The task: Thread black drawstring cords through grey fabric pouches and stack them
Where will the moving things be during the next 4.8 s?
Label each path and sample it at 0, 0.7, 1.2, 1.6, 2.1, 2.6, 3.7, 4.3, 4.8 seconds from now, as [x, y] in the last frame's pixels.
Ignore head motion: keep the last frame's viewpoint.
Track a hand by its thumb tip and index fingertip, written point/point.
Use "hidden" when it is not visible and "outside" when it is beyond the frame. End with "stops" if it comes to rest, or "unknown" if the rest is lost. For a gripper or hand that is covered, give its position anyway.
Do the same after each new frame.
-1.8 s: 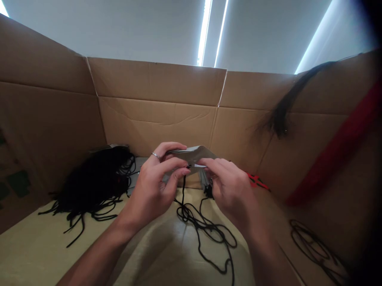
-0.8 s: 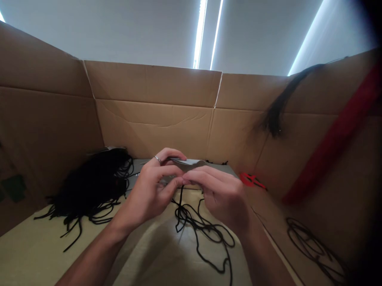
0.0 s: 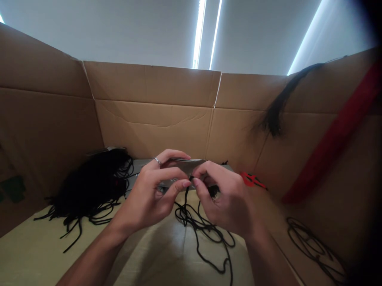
grey fabric pouch: [186, 167] [187, 158] [182, 173] [182, 173] [182, 175] [182, 175] [177, 180] [177, 176] [188, 154]
left hand: [188, 178]/[191, 187] [183, 170]/[187, 179] [176, 163]/[173, 163] [176, 164]/[175, 160] [176, 165]/[173, 159] [176, 164]/[175, 158] [174, 161]/[175, 162] [176, 162]/[171, 156] [185, 173]/[190, 177]
right hand: [198, 177]/[195, 182] [185, 179]/[183, 172] [199, 170]/[193, 173] [202, 167]/[192, 170] [199, 170]/[191, 171] [199, 170]/[190, 173] [191, 180]/[183, 185] [192, 180]/[186, 181] [191, 181]/[187, 181]

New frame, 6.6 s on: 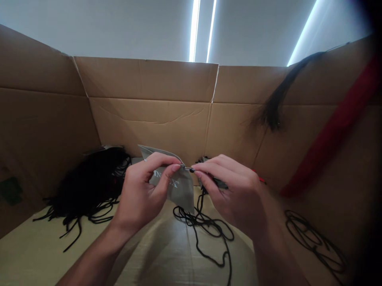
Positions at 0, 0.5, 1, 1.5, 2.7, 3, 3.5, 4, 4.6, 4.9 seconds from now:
grey fabric pouch: [178, 183] [178, 182] [178, 184] [175, 201] [155, 200] [141, 194] [155, 176] [191, 197] [191, 195] [193, 203]
black drawstring cord: [196, 234] [196, 234] [196, 235] [196, 236] [192, 235] [189, 233] [188, 234] [191, 241] stops
thin metal threading needle: [186, 168] [185, 168] [186, 170] hidden [186, 172] [187, 167] [190, 158] [194, 146] [195, 158] [195, 165]
left hand: [177, 165]/[181, 168] [176, 165]/[181, 168] [179, 166]/[183, 170] [179, 168]/[180, 175] [173, 168]/[178, 175] [177, 171]/[184, 177] [190, 177]/[184, 190] [198, 187]/[192, 183] [187, 176]/[194, 181] [188, 178]/[193, 183]
right hand: [199, 171]/[191, 172] [199, 170]/[191, 172] [197, 172]/[190, 173] [186, 176]/[179, 177] [199, 175]/[192, 182] [191, 176]/[184, 184] [196, 166]/[187, 173] [190, 167]/[191, 167] [197, 165]/[195, 171] [198, 163]/[198, 164]

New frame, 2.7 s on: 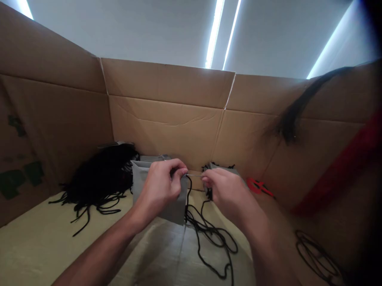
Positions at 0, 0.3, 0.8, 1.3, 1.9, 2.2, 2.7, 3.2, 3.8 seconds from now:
grey fabric pouch: [164, 199] [150, 191] [167, 175] [201, 200] [200, 198] [201, 207] [199, 192] [200, 201] [197, 212]
black drawstring cord: [198, 238] [195, 237] [194, 236] [199, 244] [199, 242] [200, 245] [198, 242] [199, 243] [201, 252]
thin metal threading needle: [195, 175] [197, 170] [202, 161] [208, 150] [208, 162] [207, 169] hidden hidden hidden
left hand: [184, 169]/[188, 177] [187, 173]/[193, 180] [201, 181]/[193, 193] [208, 191]/[203, 186] [197, 179]/[204, 185] [198, 181]/[202, 187] [193, 174]/[200, 179] [195, 175]/[198, 179] [191, 176]/[194, 173]
right hand: [208, 179]/[200, 186] [200, 180]/[192, 187] [208, 171]/[197, 177] [202, 171]/[202, 170] [209, 169]/[207, 175] [210, 168]/[210, 169] [205, 175]/[203, 171] [204, 171]/[208, 168] [207, 176]/[204, 179]

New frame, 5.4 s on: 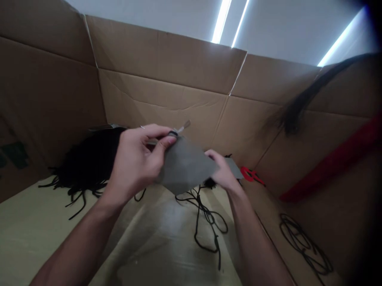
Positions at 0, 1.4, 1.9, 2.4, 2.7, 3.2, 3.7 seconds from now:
grey fabric pouch: [184, 165] [220, 220] [209, 231] [206, 214] [203, 187] [209, 186] [205, 187]
black drawstring cord: [198, 218] [216, 164] [233, 192] [218, 254] [211, 228] [228, 226] [222, 217]
thin metal threading needle: hidden [208, 153] [211, 158] [213, 163] [212, 164] hidden hidden
left hand: [172, 138]/[179, 139] [207, 162]/[204, 169] [210, 167]/[210, 176] [207, 168]/[209, 175] [200, 163]/[206, 168] [202, 168]/[226, 157] [204, 166]/[211, 170]

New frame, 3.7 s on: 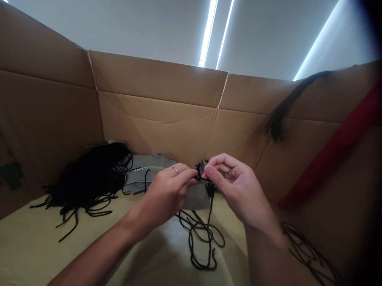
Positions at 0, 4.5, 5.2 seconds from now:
grey fabric pouch: [195, 197] hidden [178, 164]
black drawstring cord: [209, 226] hidden [131, 238]
right hand: [202, 169]/[208, 170] [196, 178]/[198, 181] [213, 172]/[209, 176]

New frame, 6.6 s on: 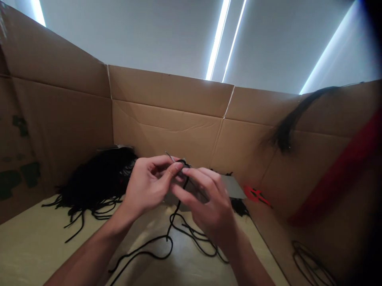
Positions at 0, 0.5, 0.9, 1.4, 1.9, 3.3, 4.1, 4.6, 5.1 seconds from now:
grey fabric pouch: [178, 191] [169, 182] [194, 203] [198, 205] [198, 198] [188, 196] [190, 224] [196, 225] [192, 215]
black drawstring cord: [168, 234] [199, 175] [158, 239] [160, 238] [166, 236] [162, 236] [158, 236] [162, 235] [162, 235]
thin metal threading needle: [171, 158] [178, 163] [192, 195] [195, 199] [192, 206] hidden hidden hidden hidden
left hand: [185, 164]/[183, 175] [177, 167]/[176, 179] [194, 180]/[194, 192] [199, 185]/[198, 198] [197, 181]/[200, 192] [186, 172]/[183, 173] [193, 173]/[188, 174] [194, 175]/[188, 178] [196, 176]/[191, 180]
right hand: [193, 187]/[174, 186] [309, 177]/[283, 192] [211, 177]/[201, 171] [208, 178]/[200, 175] [205, 179]/[195, 169] [209, 187]/[196, 193] [204, 184]/[191, 190] [202, 185]/[190, 192] [207, 182]/[193, 181]

